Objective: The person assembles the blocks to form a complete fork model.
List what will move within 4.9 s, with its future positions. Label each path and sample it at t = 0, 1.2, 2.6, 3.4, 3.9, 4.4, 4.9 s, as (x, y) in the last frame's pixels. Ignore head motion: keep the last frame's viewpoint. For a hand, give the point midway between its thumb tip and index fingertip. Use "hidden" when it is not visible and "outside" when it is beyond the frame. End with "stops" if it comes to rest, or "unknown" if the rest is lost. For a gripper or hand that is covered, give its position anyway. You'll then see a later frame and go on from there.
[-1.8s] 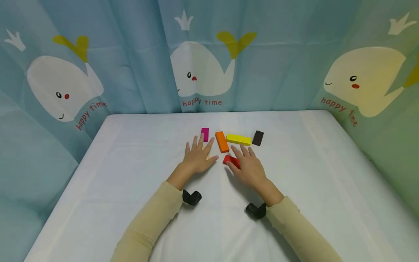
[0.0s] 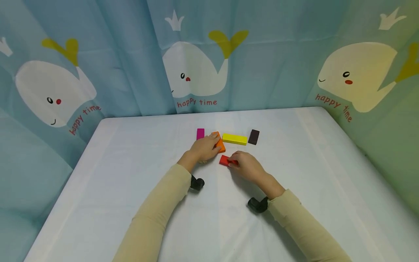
red block: (228, 162) (228, 167) (224, 173) (222, 177) (221, 179) (220, 181) (219, 182)
orange block: (219, 142) (219, 145) hidden (219, 154) (219, 157) (219, 159) (219, 161)
right hand: (237, 164) (236, 170) (232, 182) (231, 187) (230, 189) (229, 191) (228, 192)

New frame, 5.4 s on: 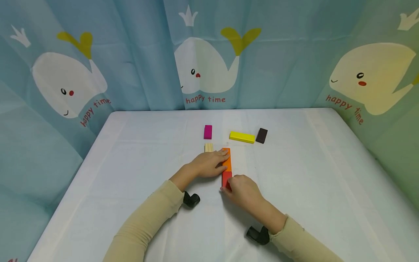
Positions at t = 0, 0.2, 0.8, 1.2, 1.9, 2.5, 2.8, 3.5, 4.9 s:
right hand: (236, 192) (236, 192) (236, 192) (236, 192) (235, 191) (236, 187) (237, 177) (241, 159) (255, 139)

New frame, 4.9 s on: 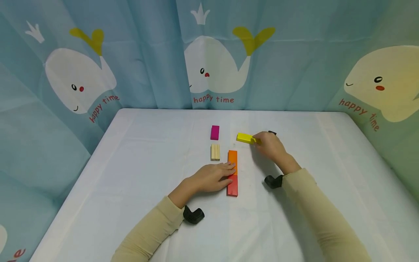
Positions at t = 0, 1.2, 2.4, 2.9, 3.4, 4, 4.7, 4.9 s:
yellow block: (249, 139) (244, 142) (236, 144) (234, 145) stops
right hand: (263, 141) (257, 144) (250, 145) (249, 145) (248, 147) (247, 148) stops

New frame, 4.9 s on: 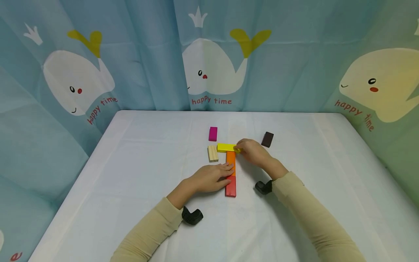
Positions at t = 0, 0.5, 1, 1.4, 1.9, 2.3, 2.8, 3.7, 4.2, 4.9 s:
dark brown block: (267, 139) (267, 139) (267, 139) (267, 139) (267, 139) (267, 139) (267, 139) (266, 139) (259, 139) (253, 140)
right hand: (245, 151) (247, 151) (247, 151) (247, 152) (245, 150) (255, 142) (266, 140) (275, 143) (268, 143) (262, 143)

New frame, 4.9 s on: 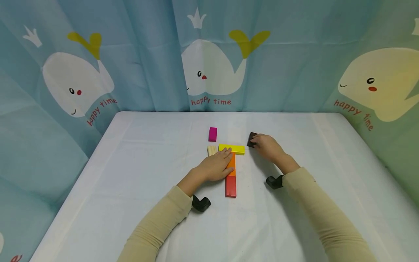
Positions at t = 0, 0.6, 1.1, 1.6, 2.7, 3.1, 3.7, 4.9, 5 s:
dark brown block: (253, 140) (249, 141) (248, 141) (248, 141) (246, 141) (244, 141) stops

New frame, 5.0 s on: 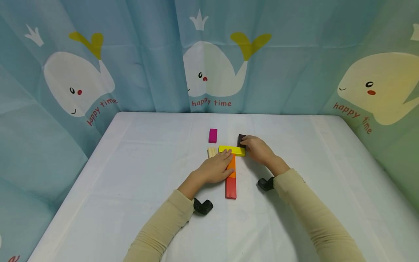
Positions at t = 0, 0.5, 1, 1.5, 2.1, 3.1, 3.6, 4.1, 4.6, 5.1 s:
right hand: (252, 146) (250, 149) (243, 156) (239, 159) (238, 162) stops

